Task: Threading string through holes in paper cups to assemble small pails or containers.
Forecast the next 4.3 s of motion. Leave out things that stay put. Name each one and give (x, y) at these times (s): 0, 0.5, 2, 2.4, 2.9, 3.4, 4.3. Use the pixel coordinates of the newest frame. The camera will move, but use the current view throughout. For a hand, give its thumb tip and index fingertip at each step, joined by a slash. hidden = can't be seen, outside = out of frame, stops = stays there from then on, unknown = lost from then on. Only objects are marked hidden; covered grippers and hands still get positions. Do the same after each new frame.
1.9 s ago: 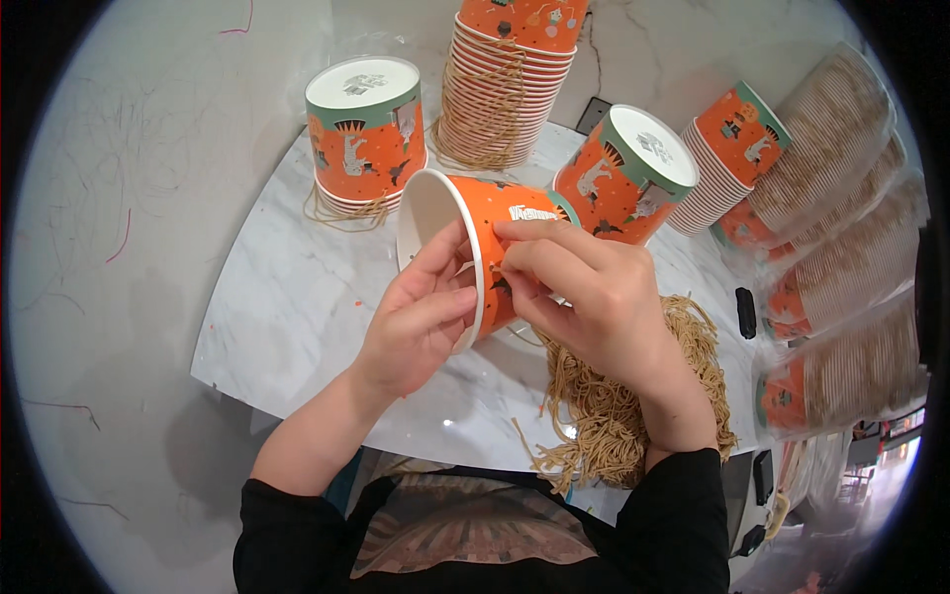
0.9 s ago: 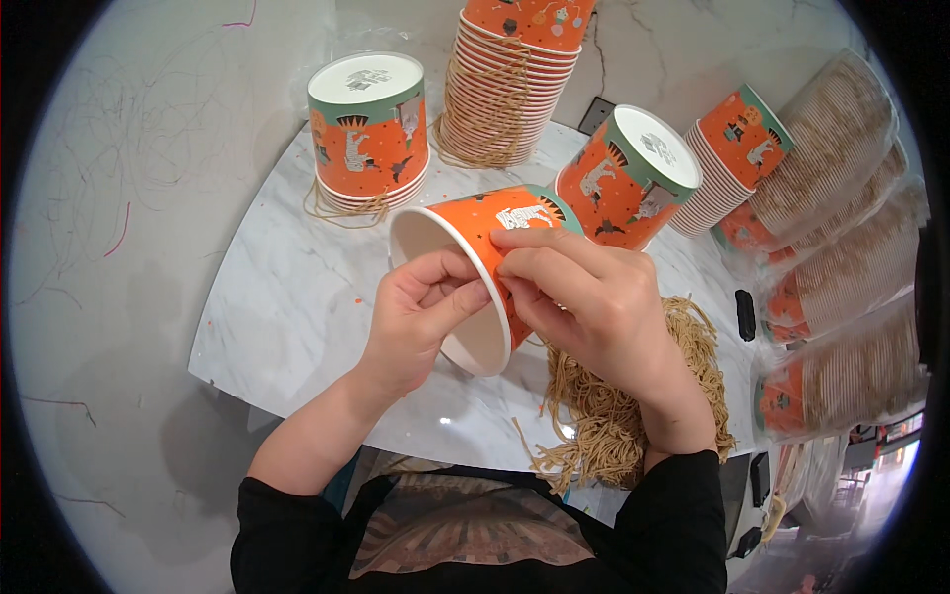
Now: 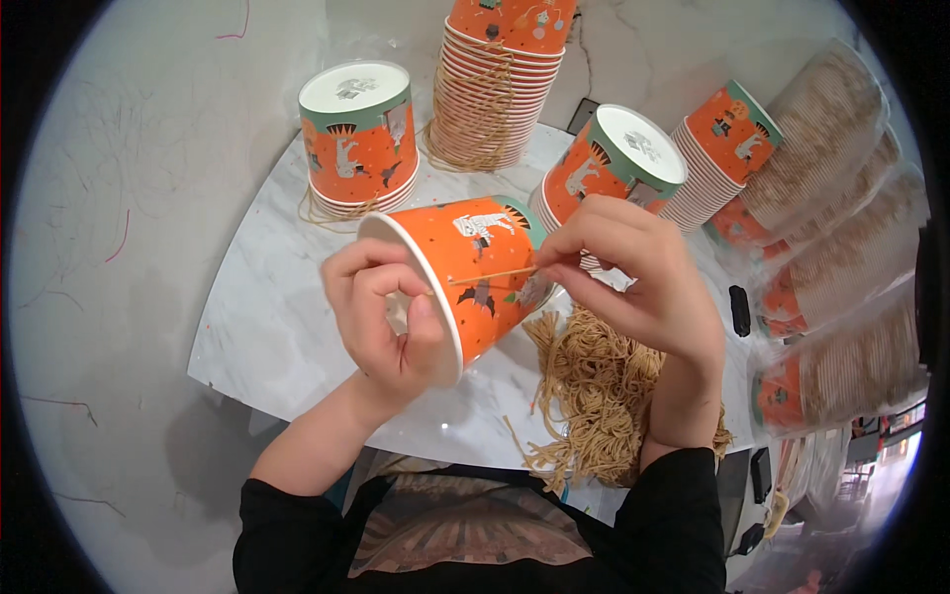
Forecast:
orange paper cup: (460, 278) (520, 342) (558, 364) (562, 372) (549, 369) (540, 373) (524, 389)
tan string: (493, 275) (517, 268) (480, 253) (482, 280) (480, 275) (467, 271) (489, 308)
left hand: (426, 296)/(418, 285) (491, 252)/(490, 235) (465, 257)/(495, 222) (476, 290)/(496, 266) (482, 290)/(490, 266) (492, 284)/(490, 263) (485, 315)/(496, 301)
right hand: (559, 270)/(554, 255) (547, 262)/(537, 237) (540, 280)/(532, 270) (566, 281)/(550, 267) (554, 270)/(542, 257) (542, 277)/(528, 264) (536, 333)/(536, 311)

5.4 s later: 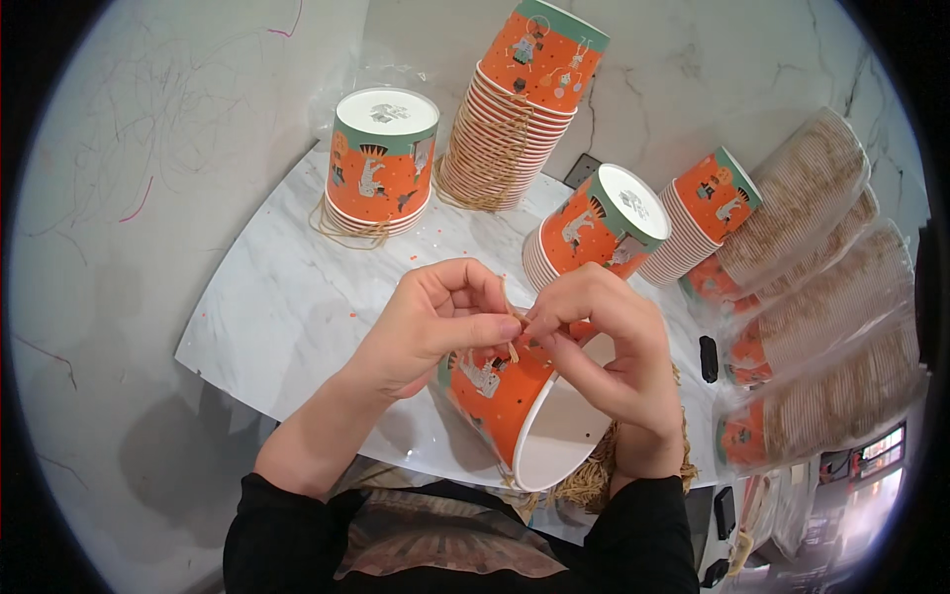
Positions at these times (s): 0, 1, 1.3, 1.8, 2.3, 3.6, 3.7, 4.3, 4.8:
orange paper cup: (527, 401) (524, 403) (525, 407) (528, 402) (529, 405) (539, 389) stops
tan string: (514, 334) (517, 307) (513, 326) (518, 320) (519, 323) (528, 310) (530, 307) (532, 303) (538, 305)
left hand: (507, 324)/(507, 304) (507, 318)/(520, 285) (497, 320)/(510, 300) (507, 321)/(510, 302) (504, 325)/(506, 305) (509, 317)/(509, 308) (508, 316)/(508, 305) (496, 309)/(499, 296) (503, 313)/(504, 305)
right hand: (546, 338)/(542, 323) (537, 331)/(541, 315) (530, 343)/(531, 325) (536, 324)/(542, 307) (531, 335)/(536, 316) (545, 311)/(546, 302) (550, 300)/(552, 294) (563, 293)/(566, 292) (571, 287)/(571, 289)

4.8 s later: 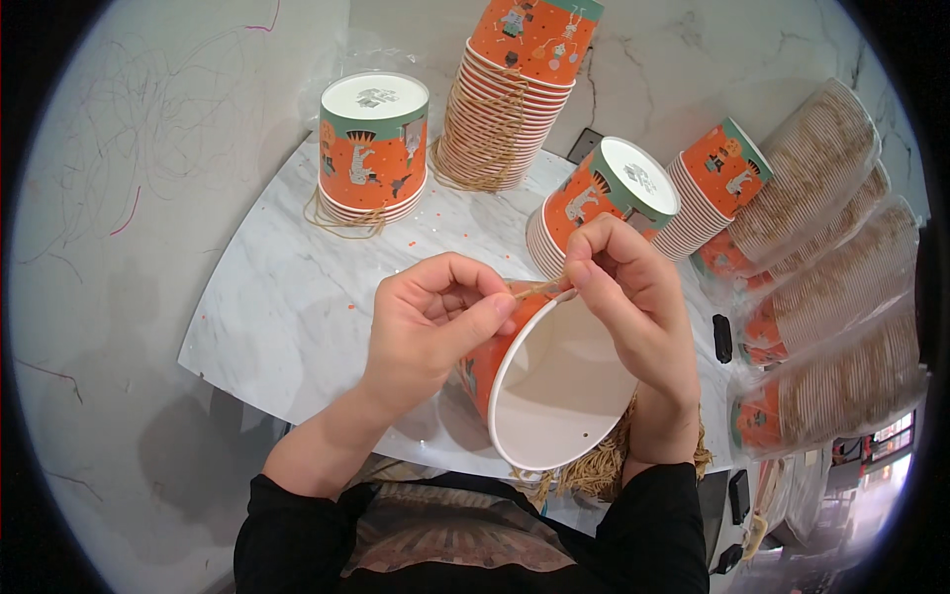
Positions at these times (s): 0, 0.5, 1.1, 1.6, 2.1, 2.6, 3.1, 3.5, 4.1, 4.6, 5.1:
orange paper cup: (546, 376) (550, 374) (545, 388) (547, 402) (560, 406) (562, 403) (544, 406) (532, 406) (556, 384) (534, 371) (532, 349)
tan string: (537, 290) (535, 293) (521, 298) (544, 306) (569, 310) (541, 257) (510, 260) (493, 255) (551, 262) (575, 220) (597, 225)
left hand: (500, 300)/(502, 291) (503, 315)/(506, 307) (491, 323)/(489, 310) (507, 278)/(503, 258) (560, 263)/(554, 243) (497, 203)/(484, 186) (452, 197)/(433, 202) (432, 197)/(419, 201) (541, 259)/(562, 239) (518, 274)/(525, 234) (495, 254)/(498, 219)
right hand: (573, 270)/(573, 272) (568, 264)/(570, 265) (559, 263)/(559, 262) (566, 273)/(557, 276) (572, 289)/(576, 291) (576, 313)/(577, 309) (577, 333)/(574, 328) (581, 324)/(578, 317) (567, 196)/(528, 235) (680, 174)/(655, 159) (730, 178)/(707, 151)

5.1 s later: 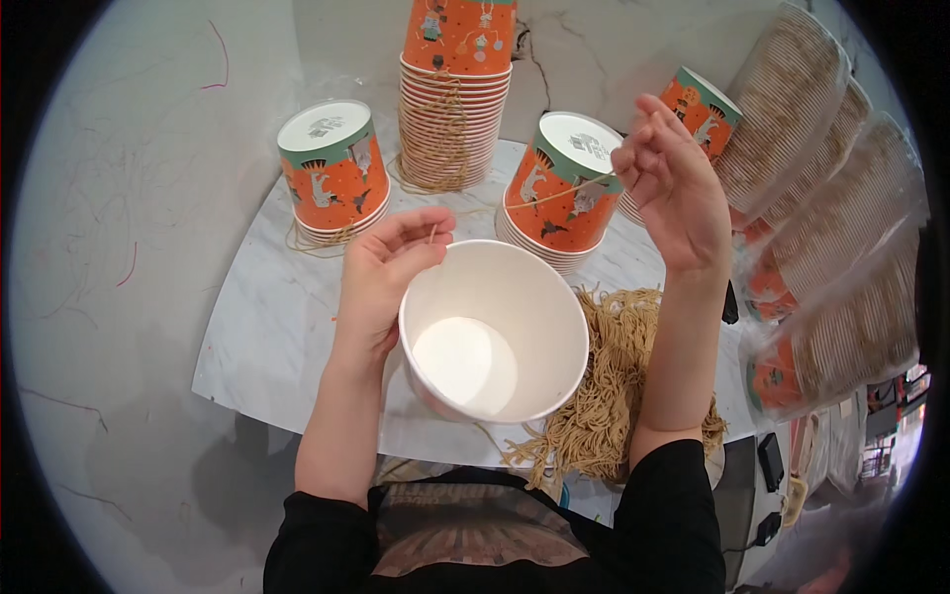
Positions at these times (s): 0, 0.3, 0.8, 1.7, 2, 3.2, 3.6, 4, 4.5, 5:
orange paper cup: (490, 333) (486, 320) (487, 315) (460, 314) (456, 314) (469, 323) (470, 320) (463, 324) stops
tan string: (534, 200) (526, 238) (544, 216) (403, 284) (406, 290) (432, 277) (434, 280) (441, 274) (440, 272) (436, 337)
left hand: (444, 248)/(446, 214) (429, 227)/(422, 202) (477, 319)/(471, 270) (443, 355)/(429, 306) (451, 366)/(431, 310) (449, 355)/(447, 320) (442, 347)/(445, 327) (437, 355)/(424, 305) (432, 353)/(419, 296) (441, 347)/(437, 302)
right hand: (666, 120)/(639, 98) (559, 220)/(542, 199) (621, 196)/(618, 174) (505, 351)/(490, 328) (501, 343)/(481, 320) (493, 345)/(483, 321) (490, 350)/(495, 328) (493, 333)/(497, 320) stops

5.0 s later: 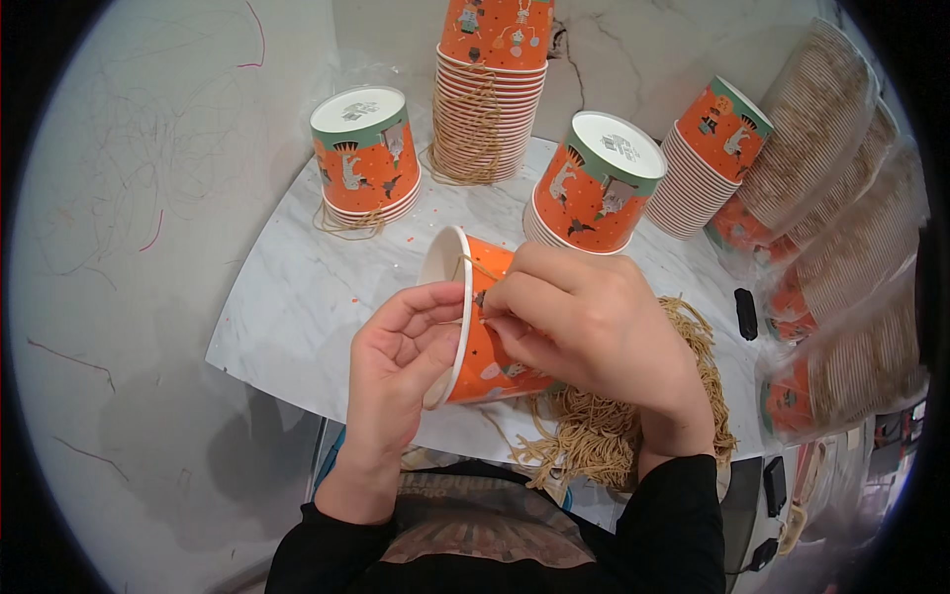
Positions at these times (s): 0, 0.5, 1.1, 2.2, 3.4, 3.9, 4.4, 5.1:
orange paper cup: (484, 316) (484, 322) (497, 350) stops
tan string: (453, 322) (463, 272) (492, 283) (499, 332) (449, 369) (453, 353) (447, 348) (461, 254)
left hand: (457, 333)/(457, 288) (461, 334)/(460, 298) (474, 289)/(474, 261) (480, 243)/(486, 230) (458, 264)/(454, 254) (466, 249)/(464, 234) (463, 242)/(464, 220) (438, 268)/(437, 249)
right hand: (512, 322)/(517, 307) (513, 331)/(511, 315) (524, 313)/(524, 281) (531, 257)/(524, 243) (496, 233)/(496, 235) (499, 233)/(501, 225) (505, 239)/(507, 219) (494, 234)/(497, 220)

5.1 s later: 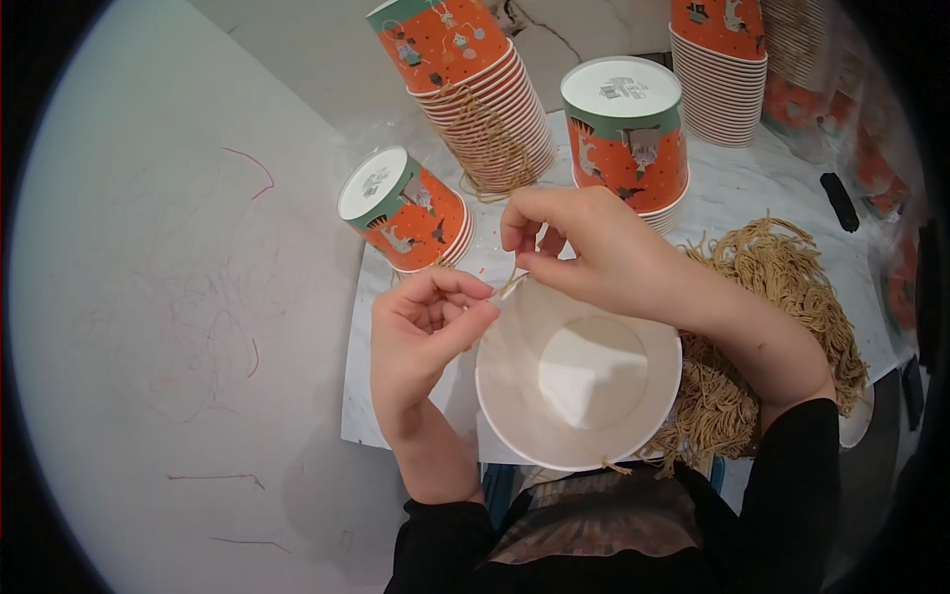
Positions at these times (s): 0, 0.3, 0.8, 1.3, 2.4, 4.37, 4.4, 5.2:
tan string: (508, 287) (537, 361) (540, 360) (544, 353) (555, 384) (561, 346) stops
left hand: (493, 308)/(486, 289) (498, 287)/(487, 264) (502, 282)/(498, 269) (506, 274)/(496, 262) (504, 268)/(505, 261) (508, 253)/(500, 241) stops
right hand: (530, 254)/(527, 239) (529, 258)/(522, 242) (529, 240)/(524, 226) (525, 266)/(520, 248) (522, 305)/(534, 275) (522, 245)/(527, 243) (522, 246)/(528, 244) (526, 252)/(528, 257)

